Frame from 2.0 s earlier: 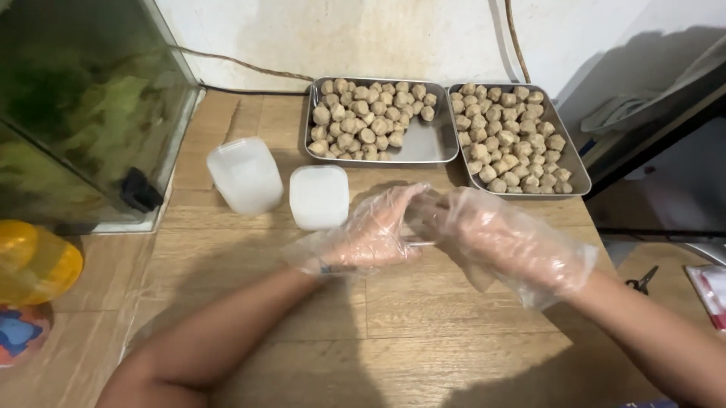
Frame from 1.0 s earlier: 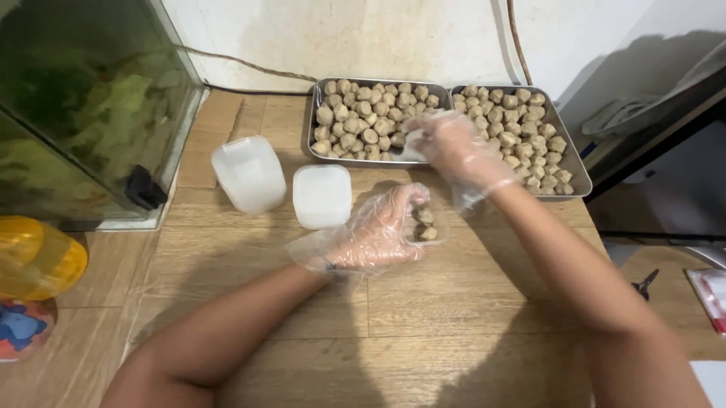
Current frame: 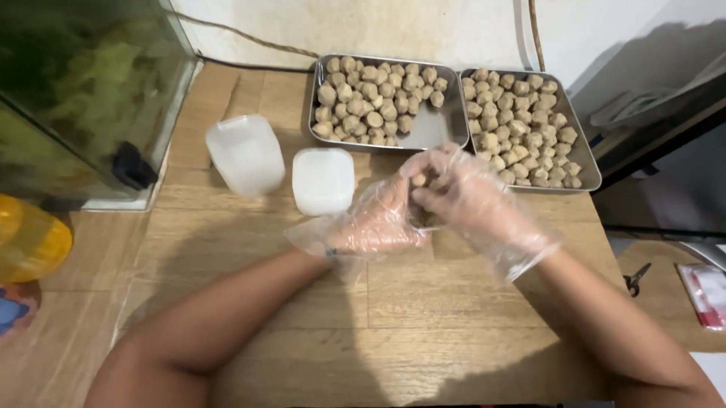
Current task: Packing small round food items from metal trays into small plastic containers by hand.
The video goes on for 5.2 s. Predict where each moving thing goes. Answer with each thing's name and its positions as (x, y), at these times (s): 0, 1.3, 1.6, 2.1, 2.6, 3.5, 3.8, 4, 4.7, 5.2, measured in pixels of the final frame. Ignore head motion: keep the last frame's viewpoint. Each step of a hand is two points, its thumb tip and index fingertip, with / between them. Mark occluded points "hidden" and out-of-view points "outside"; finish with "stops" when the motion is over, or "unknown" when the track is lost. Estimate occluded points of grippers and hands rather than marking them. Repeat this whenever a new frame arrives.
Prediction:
small clear plastic container: (424, 209) (421, 212) (421, 212) (421, 212) (425, 212) (583, 330) (583, 330) (583, 330) hidden hidden
clear plastic lid: (323, 177) (336, 178) (338, 176) (441, 167) (429, 204) (586, 327) (586, 327) (586, 327) hidden hidden
pair of beige meatballs: (425, 181) (419, 204) (419, 204) (418, 204) (416, 205) hidden hidden hidden hidden hidden
left hand: (395, 216)/(404, 185) (318, 221)/(335, 161) (331, 218)/(340, 159) (454, 215)/(451, 135) (417, 218)/(415, 183) (435, 219)/(456, 186) (275, 156)/(274, 123) (257, 167)/(232, 148) (259, 172)/(248, 129) (249, 164)/(243, 124)
right hand: (413, 196)/(404, 183) (421, 186)/(422, 182) (432, 177)/(434, 171) (416, 219)/(430, 124) (425, 250)/(407, 188) (393, 67)/(387, 62) (370, 71)/(365, 83) (387, 100)/(377, 107) (479, 185)/(467, 176) (485, 196)/(472, 189)

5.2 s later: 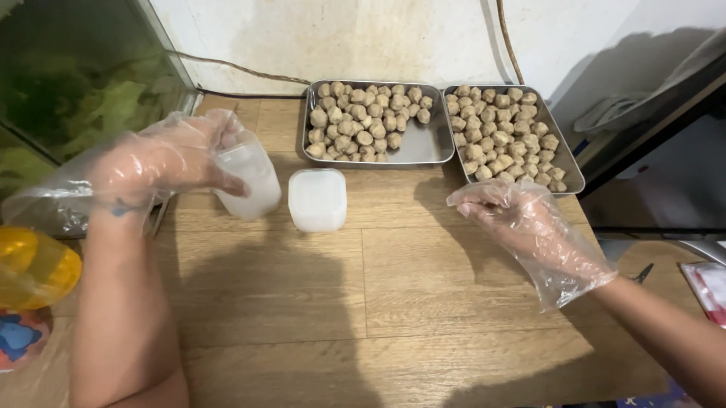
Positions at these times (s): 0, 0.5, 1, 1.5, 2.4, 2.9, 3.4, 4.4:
small clear plastic container: (244, 170) (425, 272) (428, 238) (419, 222) (418, 223) (424, 221) (422, 223) (416, 227)
pair of beige meatballs: hidden hidden hidden (399, 121) (414, 234) (424, 233) (426, 235) (414, 239)
pair of beige meatballs: hidden hidden hidden hidden hidden hidden (433, 159) (422, 221)
left hand: (243, 189)/(236, 153) (440, 300)/(406, 244) (434, 271)/(435, 200) (430, 255)/(420, 181) (434, 256)/(409, 190) (430, 250)/(430, 222) (425, 233)/(418, 189) (419, 267)/(414, 179)
right hand: (464, 207)/(453, 201) (424, 137)/(412, 130) (396, 137)/(402, 132) (403, 151)/(401, 146) (417, 228)/(417, 221) (390, 143)/(406, 126) (421, 178)/(412, 165) (421, 231)/(418, 219)

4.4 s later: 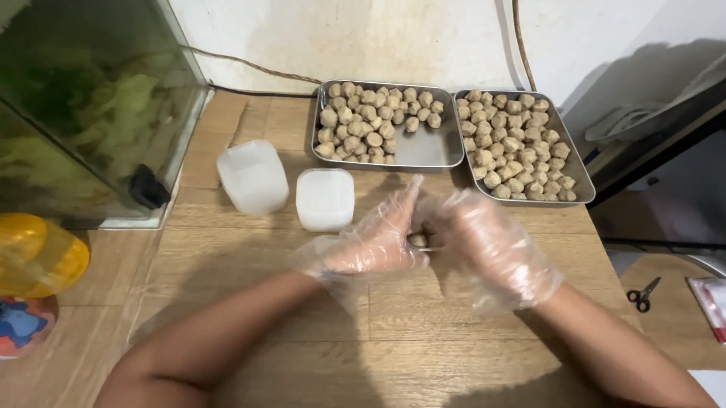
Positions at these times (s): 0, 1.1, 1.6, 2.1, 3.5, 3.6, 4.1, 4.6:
small clear plastic container: (423, 229) (410, 243) (410, 243) (410, 243) (410, 243) (410, 243) hidden hidden
clear plastic lid: (326, 195) (338, 195) (417, 188) (433, 219) (476, 310) (476, 310) hidden hidden
pair of beige meatballs: (429, 223) (412, 234) hidden hidden hidden hidden hidden hidden
left hand: (424, 269)/(423, 180) (335, 235)/(340, 176) (439, 223)/(432, 160) (439, 203)/(424, 176) (185, 144)/(227, 128) (188, 157)/(210, 148) (261, 200)/(250, 162) (258, 192)/(252, 160)
right hand: (427, 232)/(425, 221) (446, 202)/(438, 184) (416, 235)/(419, 139) (429, 212)/(412, 201) (360, 79)/(357, 71) (366, 93)/(358, 89) (405, 169)/(400, 158) (452, 181)/(446, 169)

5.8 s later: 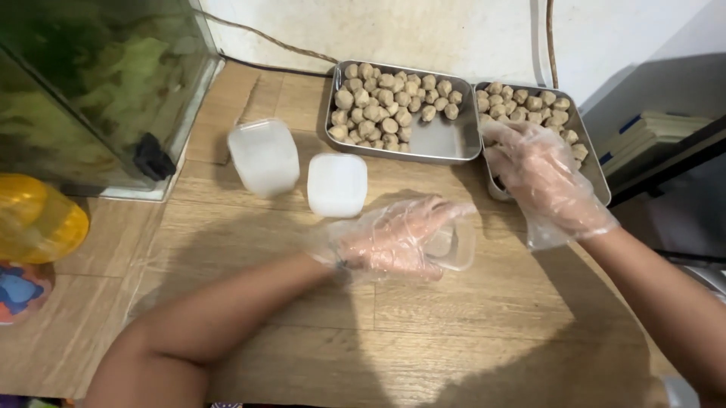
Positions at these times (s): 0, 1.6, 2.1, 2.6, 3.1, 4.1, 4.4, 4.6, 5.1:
small clear plastic container: (447, 240) (435, 215) (437, 215) (446, 214) (437, 216) (429, 228) stops
clear plastic lid: (337, 181) (337, 181) (337, 181) (337, 181) (337, 181) (350, 183) (394, 172) (468, 189) (453, 222)
pair of beige meatballs: hidden (433, 225) (434, 225) (440, 225) (432, 226) (428, 239) (428, 239) (428, 239) hidden
pair of beige meatballs: hidden hidden hidden (447, 190) (442, 211) (427, 222) (427, 222) (427, 222) hidden
left hand: (435, 277)/(462, 209) (386, 259)/(436, 181) (430, 246)/(440, 181) (431, 223)/(433, 182) (441, 246)/(447, 184) (335, 211)/(354, 170) (364, 149)/(378, 153) (452, 170)/(440, 166) (421, 191)/(416, 189)
right hand: (482, 152)/(479, 133) (432, 196)/(428, 214) (418, 121)/(425, 110) (437, 197)/(424, 186) (445, 203)/(439, 205) (447, 211)/(440, 197) (447, 206)/(441, 164) (469, 225)/(453, 131) (454, 215)/(441, 191)

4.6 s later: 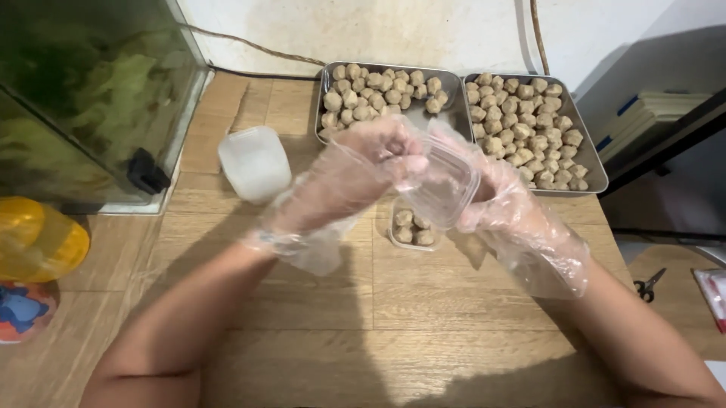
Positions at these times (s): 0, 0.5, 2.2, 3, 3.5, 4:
clear plastic lid: (437, 185) (431, 219) (612, 369) stops
small clear plastic container: (253, 159) (253, 159) (248, 163) (258, 159) (257, 154) (368, 179)
pair of beige meatballs: hidden hidden hidden (423, 137) (452, 138) (462, 136)
left hand: (430, 167)/(419, 163) (406, 189)/(401, 188) (197, 153)/(216, 149) (258, 189)/(251, 141) (259, 186)/(255, 132) (359, 209)/(397, 142)
right hand: (448, 221)/(430, 128) (440, 212)/(426, 188) (369, 146)/(370, 136) (411, 148)/(401, 133) (455, 133)/(436, 118) (467, 137)/(459, 121)

